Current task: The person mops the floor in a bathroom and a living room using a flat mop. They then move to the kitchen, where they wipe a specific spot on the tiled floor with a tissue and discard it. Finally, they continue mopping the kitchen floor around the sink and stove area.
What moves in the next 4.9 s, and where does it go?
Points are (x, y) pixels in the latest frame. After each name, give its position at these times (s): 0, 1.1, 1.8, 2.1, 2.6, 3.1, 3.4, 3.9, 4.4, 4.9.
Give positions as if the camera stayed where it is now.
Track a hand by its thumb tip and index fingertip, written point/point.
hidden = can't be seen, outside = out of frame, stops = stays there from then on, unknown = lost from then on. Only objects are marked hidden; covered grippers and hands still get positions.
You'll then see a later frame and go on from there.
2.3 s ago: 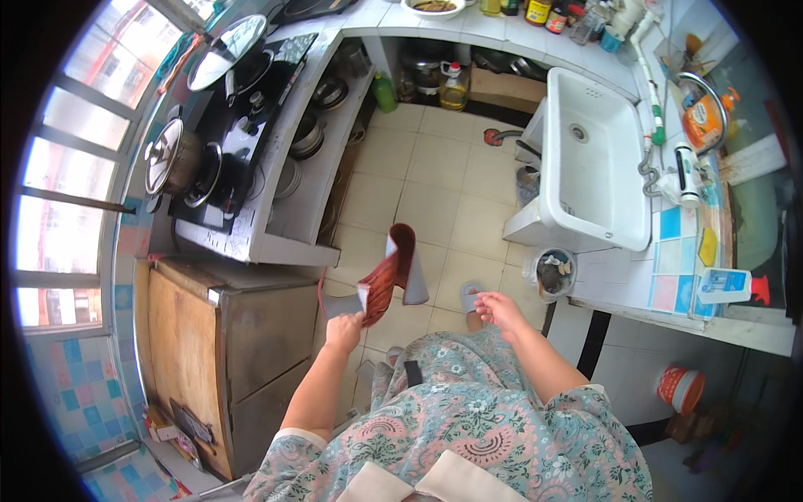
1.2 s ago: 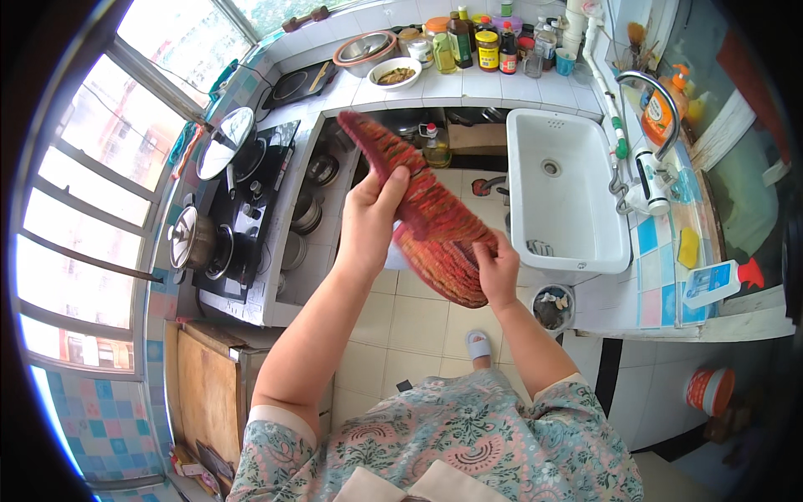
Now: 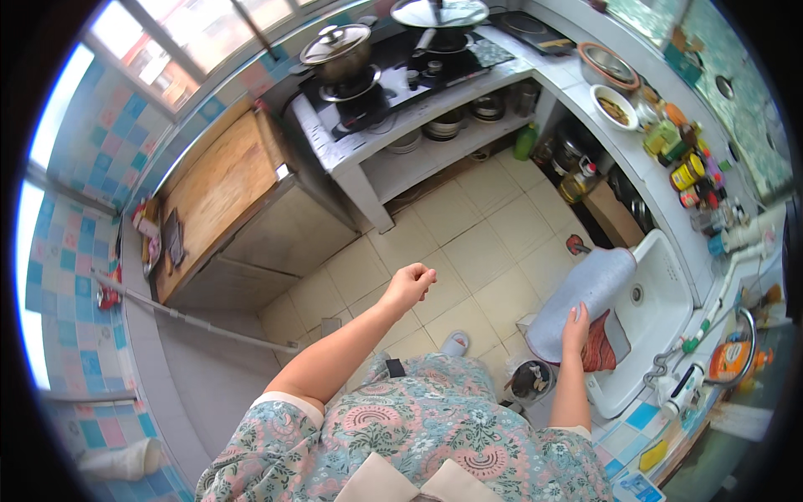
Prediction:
flat mop with white and steel handle: (207, 326) (156, 318) (153, 302) (146, 337) (178, 399) (294, 297) (319, 266) (348, 178) (411, 108) (456, 109)
left hand: (435, 276)/(437, 279) (178, 316)/(170, 316) (142, 303)/(145, 305) (111, 365)/(112, 360) (106, 464)/(100, 454) (177, 401)/(176, 397) (193, 384)/(200, 400) (250, 285)/(260, 302) (280, 189)/(293, 215) (267, 168)/(284, 195)
right hand: (569, 309)/(575, 304) (283, 279)/(281, 286) (280, 278)/(280, 282) (253, 345)/(268, 364) (258, 360)/(263, 360) (337, 284)/(345, 284) (332, 291)/(349, 288) (376, 230)/(392, 226) (416, 191)/(430, 194) (425, 192)/(440, 195)

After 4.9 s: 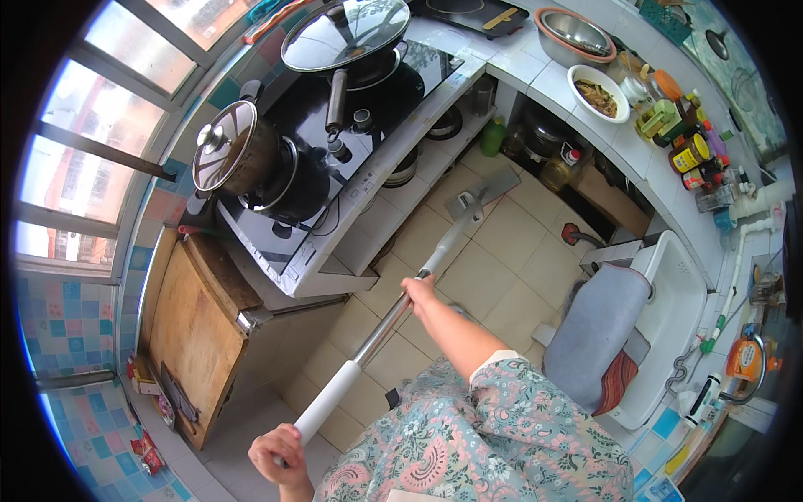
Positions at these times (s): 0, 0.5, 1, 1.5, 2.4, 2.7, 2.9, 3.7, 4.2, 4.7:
flat mop with white and steel handle: (419, 280) (462, 263) (502, 274) (418, 353) (400, 436) (403, 435) (434, 422) (378, 404) (379, 439) outside
left hand: (246, 454)/(279, 464) (262, 468)/(286, 455) (348, 428)/(355, 432) outside outside outside outside outside outside unknown
right hand: (402, 283)/(419, 276) (435, 258)/(446, 256) (477, 261)/(489, 261) (394, 334)/(411, 333) (387, 390)/(385, 394) (398, 388)/(400, 389) (427, 375)/(430, 375) (380, 371)/(392, 366) (394, 397)/(415, 374) (368, 501)/(384, 480)

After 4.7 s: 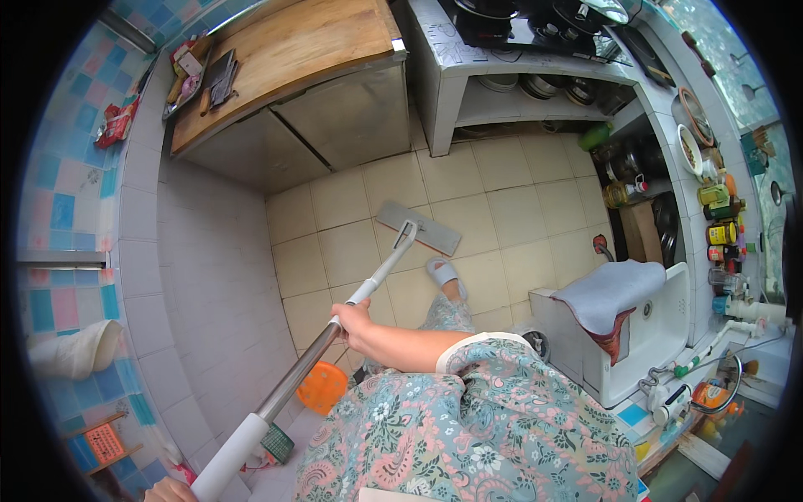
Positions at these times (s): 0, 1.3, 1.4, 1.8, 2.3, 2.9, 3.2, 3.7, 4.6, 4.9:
flat mop with white and steel handle: (343, 316) (360, 246) (388, 231) (499, 146) (399, 216) (373, 234) (423, 201) (402, 323) (292, 269) (288, 274)
right hand: (333, 311)/(363, 300) (358, 229)/(370, 231) (391, 212)/(401, 215) (476, 172)/(483, 174) (385, 241)/(405, 241) (366, 253)/(399, 236) (417, 221)/(437, 208) (408, 305)/(439, 285) (320, 260)/(343, 237) (320, 271)/(343, 248)

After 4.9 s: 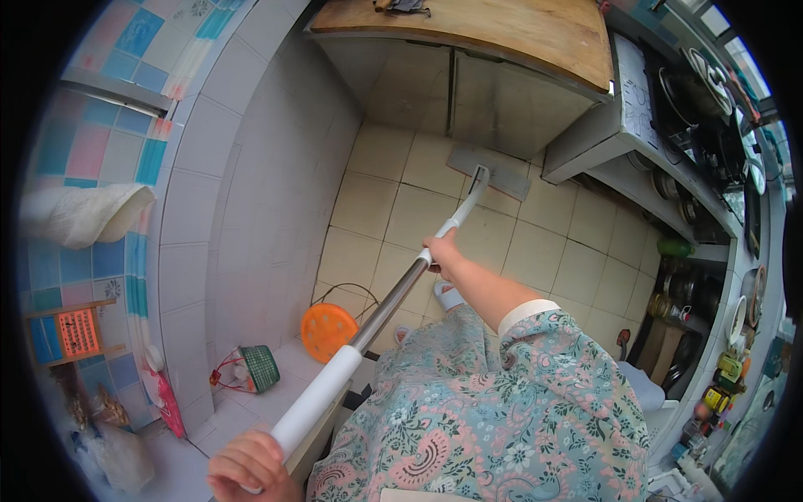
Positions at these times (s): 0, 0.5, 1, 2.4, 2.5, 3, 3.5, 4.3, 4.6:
flat mop with white and steel handle: (428, 255) (352, 356) (331, 241) (266, 250) (270, 242) (257, 205) (266, 217) (271, 262) (259, 243)
right hand: (422, 244)/(451, 230) (361, 329)/(395, 307) (348, 233)/(372, 210) (297, 248)/(319, 221) (301, 237)/(320, 217) (294, 216)/(304, 211) (294, 221)/(306, 214) (299, 248)/(302, 252) (298, 236)/(301, 240)

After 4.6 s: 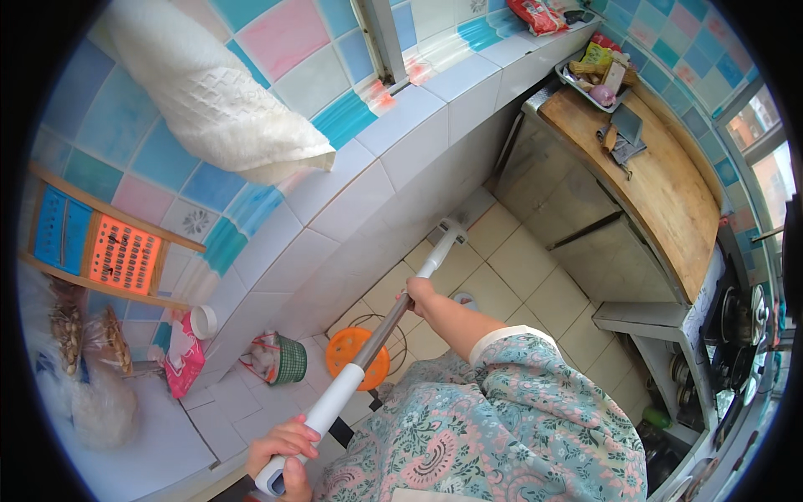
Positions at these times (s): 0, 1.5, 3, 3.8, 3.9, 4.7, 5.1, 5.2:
flat mop with white and steel handle: (410, 294) (439, 254) (574, 65) (577, 114) (576, 108) (534, 69) stops
left hand: (298, 462)/(291, 452) (235, 358)/(239, 376) outside (678, 42)/(670, 42) (678, 36)/(669, 36) outside outside outside
right hand: (409, 282)/(408, 285) (434, 252)/(436, 256) (541, 56)/(550, 59) (561, 119)/(567, 130) (561, 116)/(566, 128) (521, 95)/(528, 107) stops

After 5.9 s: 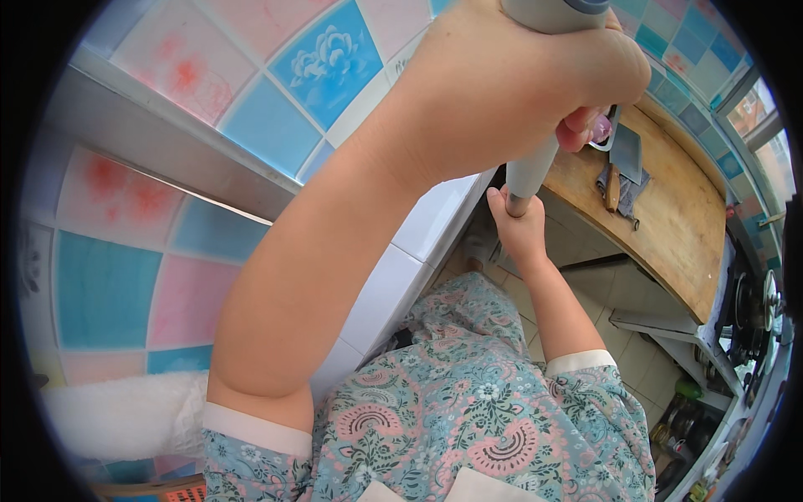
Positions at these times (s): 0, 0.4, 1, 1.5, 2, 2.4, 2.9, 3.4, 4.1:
flat mop with white and steel handle: (516, 206) (518, 206) (507, 299) (514, 386) (595, 394) (569, 371) (498, 367) (454, 446) (457, 418)
left hand: (648, 73)/(610, 65) (649, 76)/(615, 62) (501, 501)/(468, 482) outside outside outside outside outside outside
right hand: (491, 199)/(495, 195) (492, 200)/(497, 195) (474, 288)/(481, 272) (464, 360)/(465, 355) (538, 358)/(546, 358) (513, 338)/(521, 338) (466, 346)/(466, 346) (433, 426)/(433, 425) (441, 389)/(444, 385)

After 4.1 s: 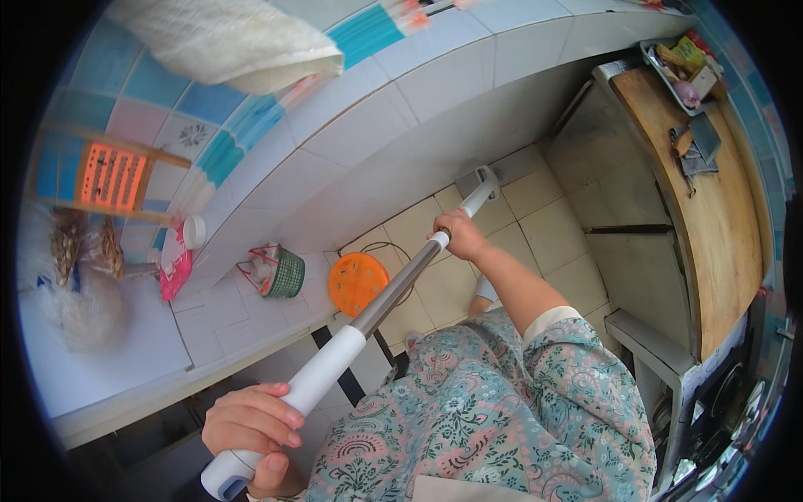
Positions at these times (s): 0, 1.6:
flat mop with white and steel handle: (440, 238) (278, 363)
left hand: (286, 467)/(273, 454) (211, 469)/(213, 467)
right hand: (431, 239)/(436, 236) (332, 313)/(337, 309)

